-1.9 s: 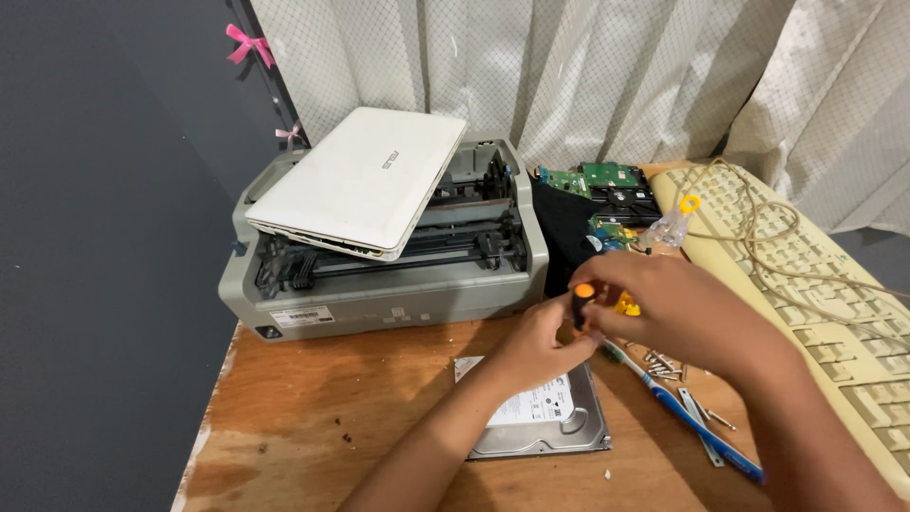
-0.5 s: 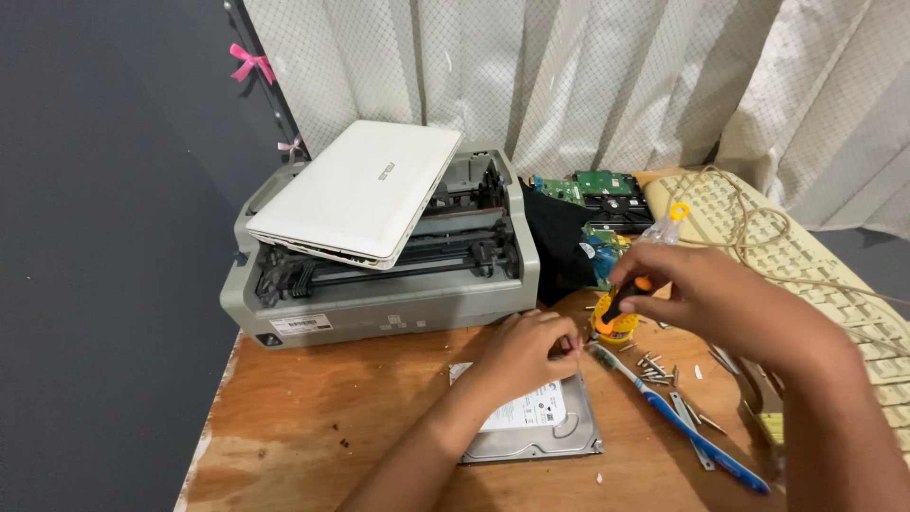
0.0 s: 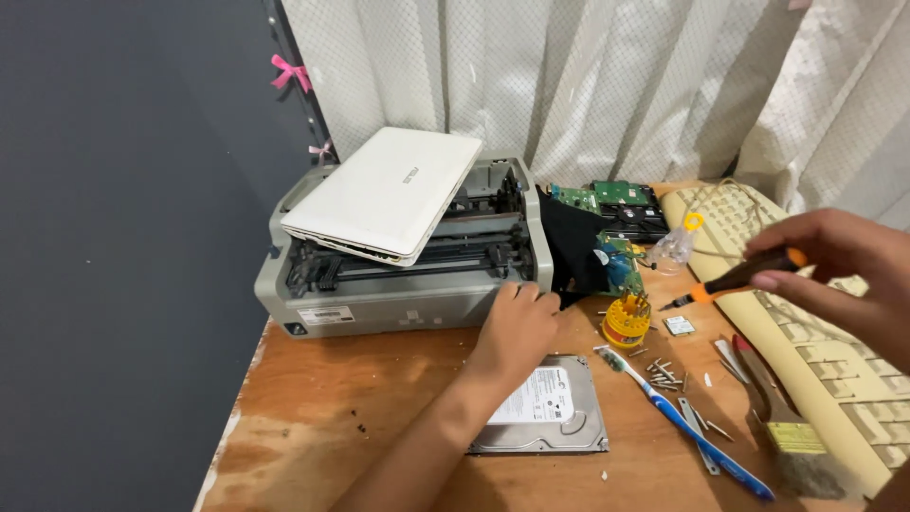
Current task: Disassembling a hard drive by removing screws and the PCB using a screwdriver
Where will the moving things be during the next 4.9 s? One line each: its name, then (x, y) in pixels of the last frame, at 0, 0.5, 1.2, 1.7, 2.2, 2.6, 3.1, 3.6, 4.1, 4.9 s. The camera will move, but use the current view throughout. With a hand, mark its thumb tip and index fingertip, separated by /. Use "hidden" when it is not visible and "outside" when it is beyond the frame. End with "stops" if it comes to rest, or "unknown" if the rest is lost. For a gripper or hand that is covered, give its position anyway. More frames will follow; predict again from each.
orange and black screwdriver: (732, 280) (693, 334) (645, 398) (640, 413) (639, 418) (640, 420) (639, 421) (648, 422) (646, 418) (647, 410)
left hand: (537, 321)/(549, 330) (565, 321)/(572, 319) (592, 445)/(605, 406) (591, 447)/(601, 412) (590, 449)/(603, 413) (590, 449)/(602, 412) (590, 447)/(603, 413) (630, 448)/(640, 410) (636, 446)/(635, 399) (634, 445)/(631, 406)

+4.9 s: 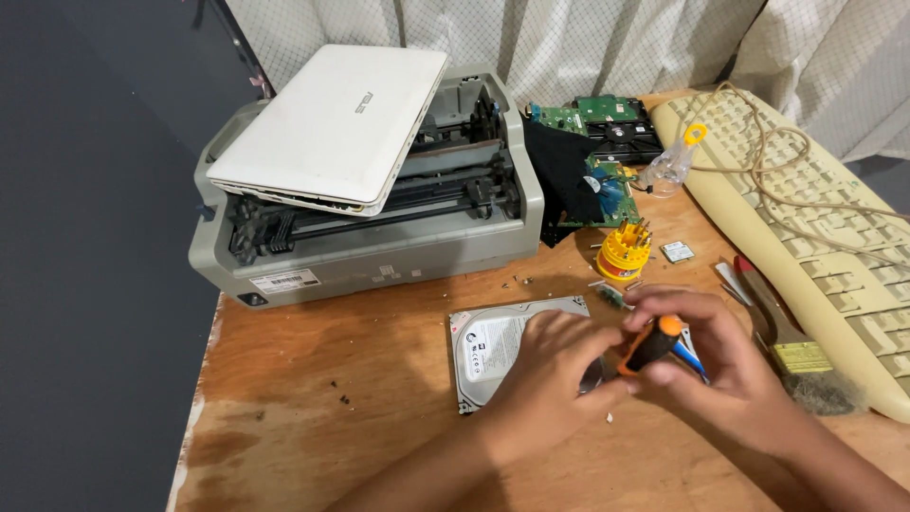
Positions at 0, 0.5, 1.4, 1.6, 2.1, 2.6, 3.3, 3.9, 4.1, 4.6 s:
hard drive with green circuit board: (520, 354) (522, 352) (526, 351) (533, 351) (533, 351) (533, 350) (518, 307) (558, 396) (555, 391) (567, 387)
orange and black screwdriver: (647, 350) (642, 345) (661, 328) (715, 286) (726, 273) (639, 356) (639, 367) (670, 321) (668, 316) (678, 305)
left hand: (634, 387)/(628, 346) (625, 382)/(620, 355) (614, 378)/(609, 367) (545, 300)/(554, 290) (519, 277)/(532, 262) (545, 406)/(536, 304) (487, 290)/(534, 293) (570, 352)/(575, 317) (578, 352)/(573, 321) (586, 460)/(592, 308)
right hand: (659, 362)/(643, 307) (657, 357)/(654, 291) (664, 356)/(671, 279) (704, 315)/(768, 232) (720, 295)/(788, 214) (623, 348)/(614, 303) (616, 357)/(621, 329) (658, 306)/(654, 257) (660, 304)/(658, 253) (675, 299)/(679, 247)

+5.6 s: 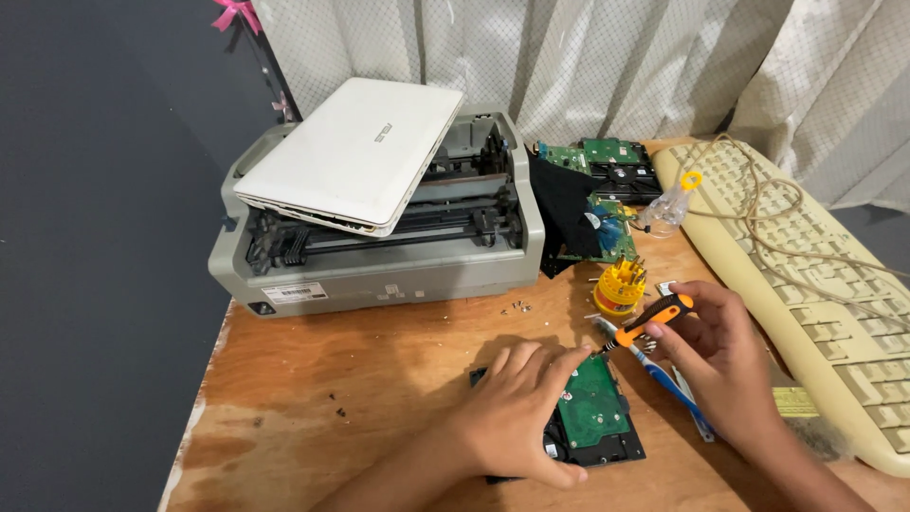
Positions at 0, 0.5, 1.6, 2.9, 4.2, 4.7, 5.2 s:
orange and black screwdriver: (643, 321) (608, 316) (618, 309) (713, 338) (619, 315) (620, 318) (624, 324)
left hand: (578, 478)/(586, 347) (604, 343)/(612, 313) (614, 345)/(611, 303) (596, 326)/(611, 319) (609, 349)/(610, 331) (608, 353)/(614, 327) (605, 356)/(600, 336)
right hand: (653, 334)/(675, 294) (610, 319)/(601, 296) (620, 305)/(622, 304) (703, 366)/(701, 337) (635, 328)/(636, 286) (635, 318)/(637, 289) (611, 332)/(612, 293)

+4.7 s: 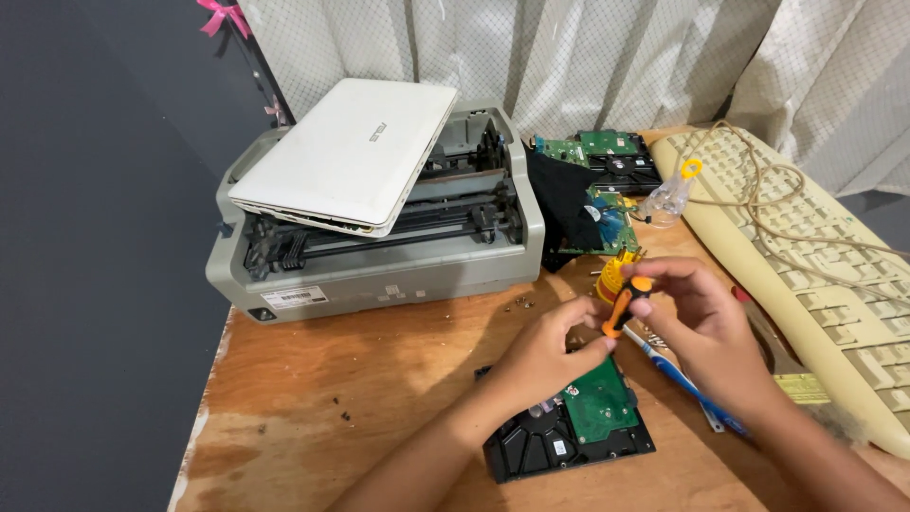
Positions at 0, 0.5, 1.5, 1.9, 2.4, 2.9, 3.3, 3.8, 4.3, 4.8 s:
orange and black screwdriver: (623, 309) (627, 314) (628, 301) (704, 255) (694, 261) (610, 299) (599, 307) (591, 320) (565, 320) (570, 321)
left hand: (612, 344)/(617, 318) (609, 347)/(604, 328) (603, 354)/(594, 351) (549, 296)/(556, 285) (536, 300)/(561, 287) (538, 358)/(544, 352) (541, 359)/(547, 351) (544, 360)/(546, 351) (567, 353)/(553, 350) (574, 348)/(562, 335)
right hand: (639, 307)/(640, 278) (615, 322)/(614, 283) (629, 312)/(638, 266) (705, 262)/(748, 218) (698, 266)/(736, 221) (611, 308)/(648, 269) (598, 316)/(631, 277) (598, 340)/(612, 299) (568, 317)/(553, 309) (550, 316)/(595, 297)

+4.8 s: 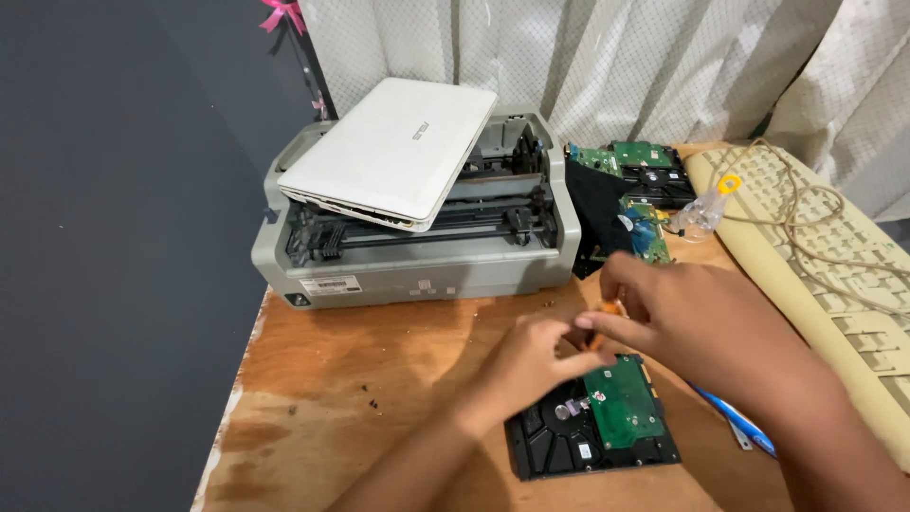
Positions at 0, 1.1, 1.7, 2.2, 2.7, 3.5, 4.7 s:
orange and black screwdriver: (600, 329) (594, 320) (571, 328) (601, 325) (601, 332) (744, 277) (643, 341)
left hand: (601, 356)/(589, 342) (596, 354)/(591, 338) (591, 357)/(583, 347) (595, 357)/(598, 334) (577, 356)/(576, 350) (563, 317)/(574, 305) (594, 383)/(597, 375)
right hand: (582, 322)/(627, 306) (594, 332)/(578, 298) (562, 346)/(584, 312) (588, 328)/(595, 322) (609, 343)/(590, 341) (775, 291)/(742, 261) (660, 326)/(656, 303)

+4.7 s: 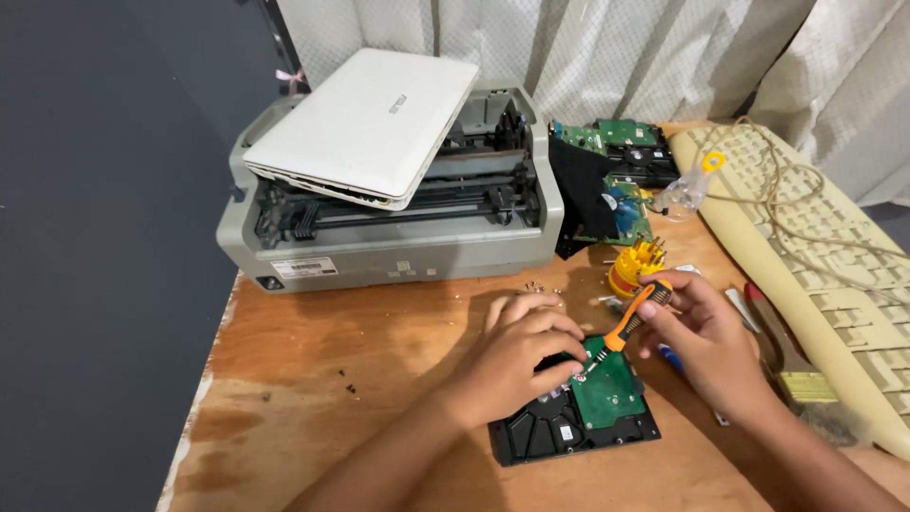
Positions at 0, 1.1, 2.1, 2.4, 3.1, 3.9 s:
orange and black screwdriver: (628, 324) (622, 346) (607, 349) (608, 357) (589, 358) (588, 350)
left hand: (580, 368)/(582, 360) (580, 370)/(579, 357) (589, 379)/(590, 361) stops
right hand: (645, 309)/(642, 286) (633, 360)/(620, 308) (609, 366)/(594, 337) (615, 364)/(602, 339) (595, 367)/(615, 349) (591, 377)/(575, 333)

